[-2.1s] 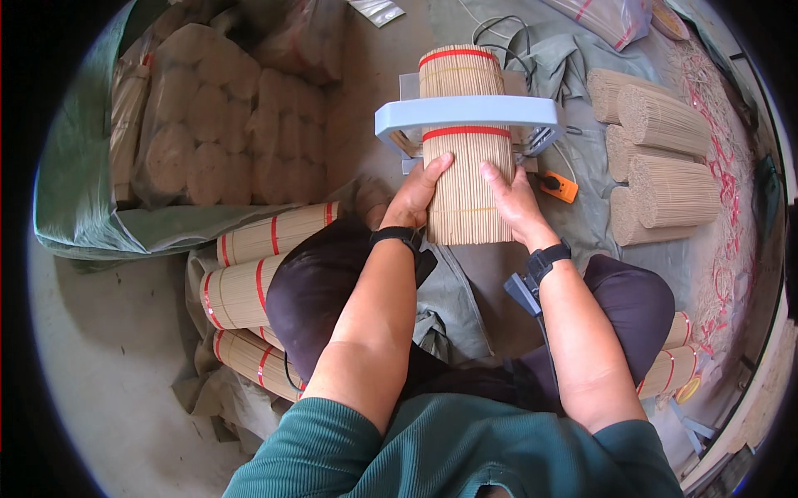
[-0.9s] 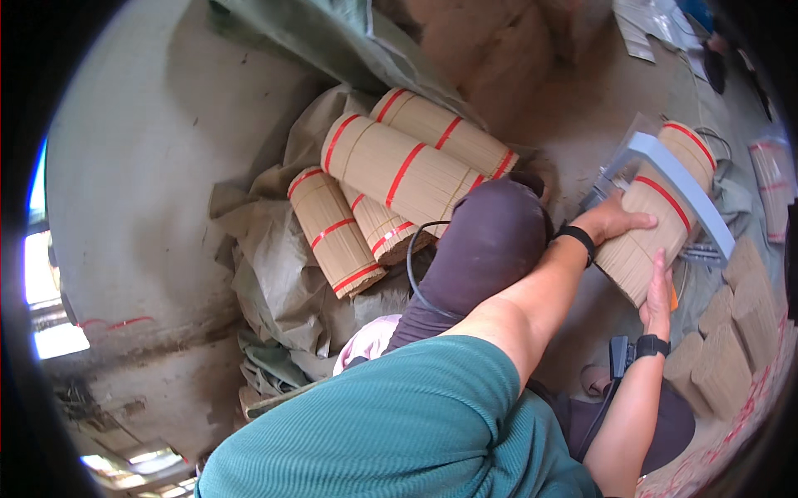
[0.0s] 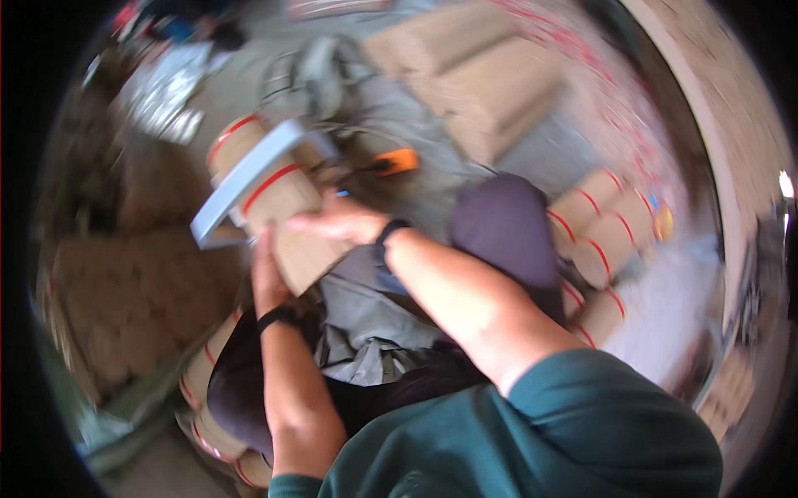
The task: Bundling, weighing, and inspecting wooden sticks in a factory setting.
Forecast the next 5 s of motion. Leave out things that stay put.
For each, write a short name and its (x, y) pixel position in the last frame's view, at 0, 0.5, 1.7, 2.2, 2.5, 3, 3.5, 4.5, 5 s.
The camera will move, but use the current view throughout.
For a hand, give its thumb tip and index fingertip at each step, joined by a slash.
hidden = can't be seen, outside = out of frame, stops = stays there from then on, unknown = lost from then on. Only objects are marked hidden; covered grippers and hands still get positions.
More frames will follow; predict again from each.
bundle of wooden sticks: (277, 203) (342, 281) (301, 206) (294, 289) (347, 291) (324, 268) (314, 253) (321, 251) (323, 247)
left hand: (265, 226)/(285, 219) (303, 295)/(341, 279) (309, 447)/(314, 239) (209, 322)/(250, 263) (257, 287)/(298, 245) (274, 247)/(291, 234) (265, 231)/(289, 224) (275, 232)/(297, 230) (298, 251)/(305, 240)
right hand: (293, 227)/(312, 212) (348, 299)/(347, 298) (580, 306)/(356, 140) (400, 197)/(337, 192) (378, 247)/(341, 235) (321, 234)/(316, 227) (307, 219)/(311, 214) (311, 217)/(314, 218) (319, 225)/(325, 224)

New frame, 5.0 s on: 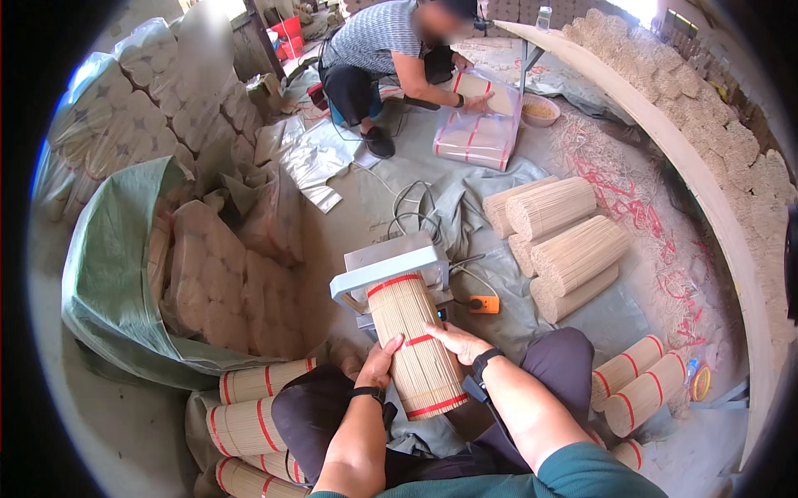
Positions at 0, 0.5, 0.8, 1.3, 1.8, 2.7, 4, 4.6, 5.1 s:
bundle of wooden sticks: (416, 342) (431, 350) (428, 346) (421, 351) (483, 405) (501, 185) (474, 48) stops
bundle of wooden sticks: (581, 254) (581, 254) (581, 254) (581, 254) (581, 254) (581, 254) (581, 254) (590, 255) (600, 284)
left hand: (399, 336)/(403, 333) (400, 332)/(402, 332) (399, 331)/(404, 331) (400, 335)/(406, 332) (451, 367)/(447, 352) (429, 174)/(438, 194) (583, 237)/(572, 228) (598, 243)/(575, 238) (607, 283)/(589, 261)
right hand: (424, 325)/(424, 328) (427, 342)/(427, 333) (427, 339)/(428, 332) (422, 346)/(430, 333) (477, 384)/(481, 352) (476, 185)/(460, 202) (599, 254)/(596, 271) (609, 269)/(595, 275) (628, 296)/(600, 286)

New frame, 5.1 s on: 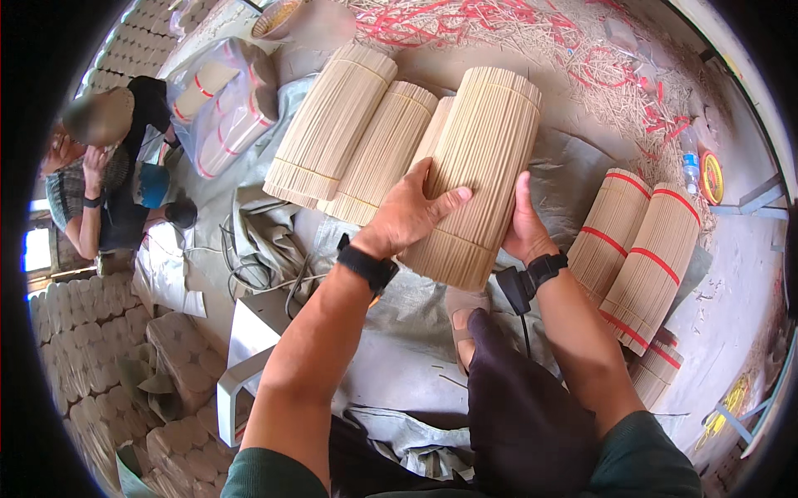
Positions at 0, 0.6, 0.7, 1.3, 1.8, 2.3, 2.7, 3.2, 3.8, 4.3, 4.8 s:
bundle of wooden sticks: (474, 177) (205, 472) outside outside outside outside outside outside outside (299, 490) (325, 464)
left hand: (468, 194)/(426, 163) (106, 427)/(146, 407) (148, 463)/(173, 461) outside/(220, 484) outside/(248, 482) outside outside/(250, 483) outside/(249, 491) outside/(250, 485) (258, 497)/(271, 478) (269, 494)/(287, 447)

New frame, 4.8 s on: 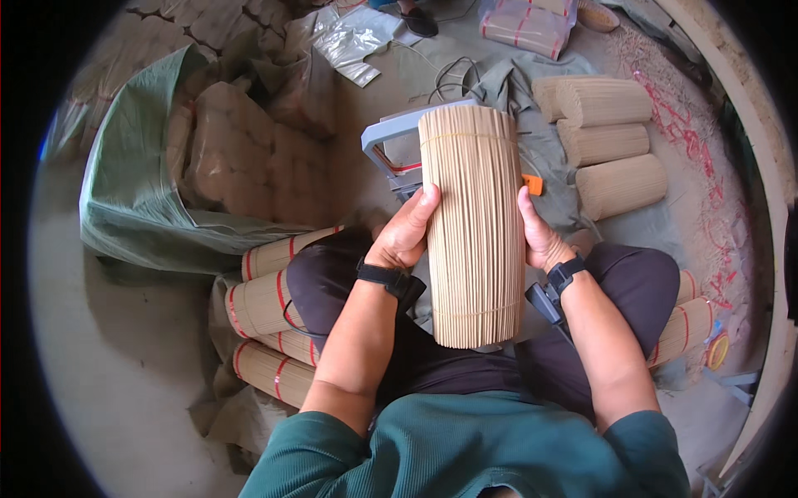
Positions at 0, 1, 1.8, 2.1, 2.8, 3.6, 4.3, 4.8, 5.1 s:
bundle of wooden sticks: (474, 225) (444, 215) (448, 217) (448, 216) (452, 210) (451, 209) (438, 172) (430, 156) (431, 156)
left hand: (431, 185)/(459, 184) (417, 184)/(431, 194) (424, 185)/(434, 197) (424, 181)/(440, 191) (445, 219)/(449, 215) (451, 224)/(446, 225) (433, 183)/(416, 190) (424, 162)/(424, 167) (426, 161)/(425, 165)
right hand: (526, 186)/(483, 201) (466, 180)/(451, 191) (467, 182)/(457, 195) (471, 183)/(458, 199) (465, 222)/(473, 214) (462, 224)/(479, 213) (448, 183)/(467, 174) (438, 164)/(454, 163) (441, 164)/(454, 164)

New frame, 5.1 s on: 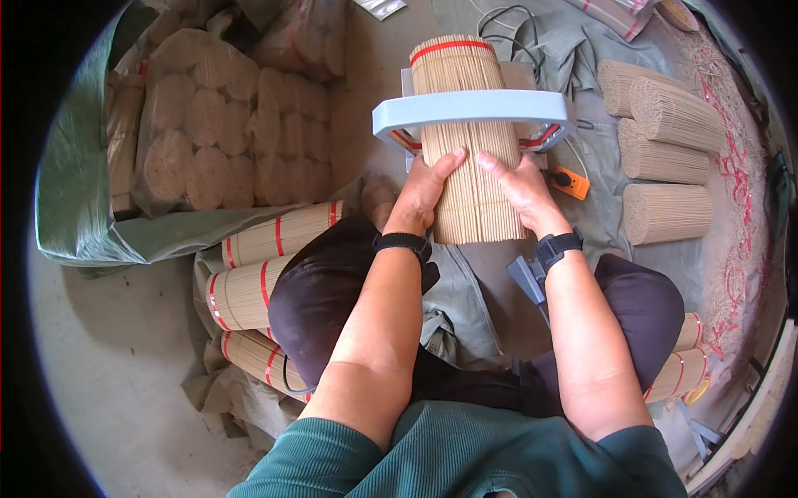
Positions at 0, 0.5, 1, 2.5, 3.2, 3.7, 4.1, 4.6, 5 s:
bundle of wooden sticks: (468, 139) (470, 141) (470, 136) (470, 140) (518, 283) (629, 305) (704, 285) (739, 403) (560, 349)
left hand: (463, 152)/(457, 147) (466, 152)/(463, 149) (465, 154)/(441, 161) (463, 157)/(455, 148) (515, 304)/(511, 284) (586, 404)/(585, 302) (603, 324)/(630, 262) (602, 497)/(664, 400) (246, 449)/(422, 299)
right hand: (482, 158)/(495, 151) (486, 156)/(491, 151) (495, 175)/(509, 180) (487, 175)/(492, 160) (543, 319)/(521, 304) (661, 365)/(628, 314) (710, 308)/(664, 247) (711, 477)/(732, 457) (513, 390)/(594, 325)

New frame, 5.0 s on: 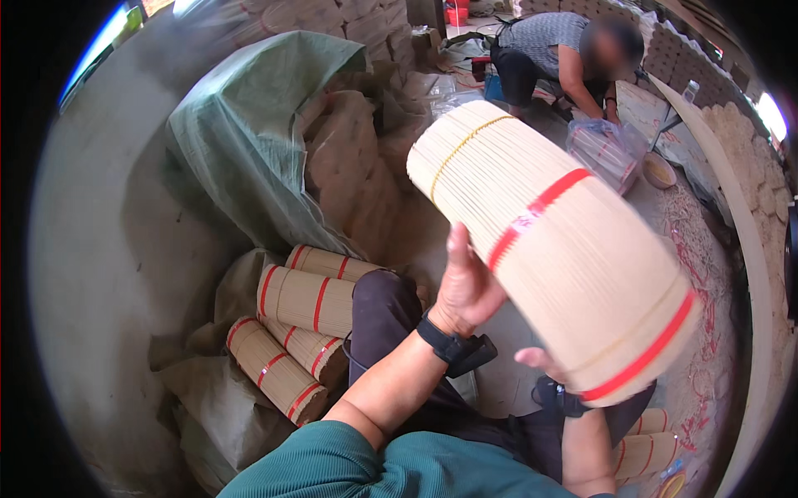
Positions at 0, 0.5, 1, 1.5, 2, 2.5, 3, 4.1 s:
bundle of wooden sticks: (549, 243) (521, 305) (500, 312) (490, 295) (493, 299) stops
left hand: (448, 222)/(517, 204) (490, 252)/(516, 267) (492, 282)/(495, 287) (480, 263)/(483, 274) (484, 271)/(484, 281) (487, 270)/(486, 280) (483, 275)/(486, 285) (480, 274)/(481, 291)
right hand: (520, 355)/(565, 288) (569, 303)/(539, 291) (527, 305)/(515, 293) unknown

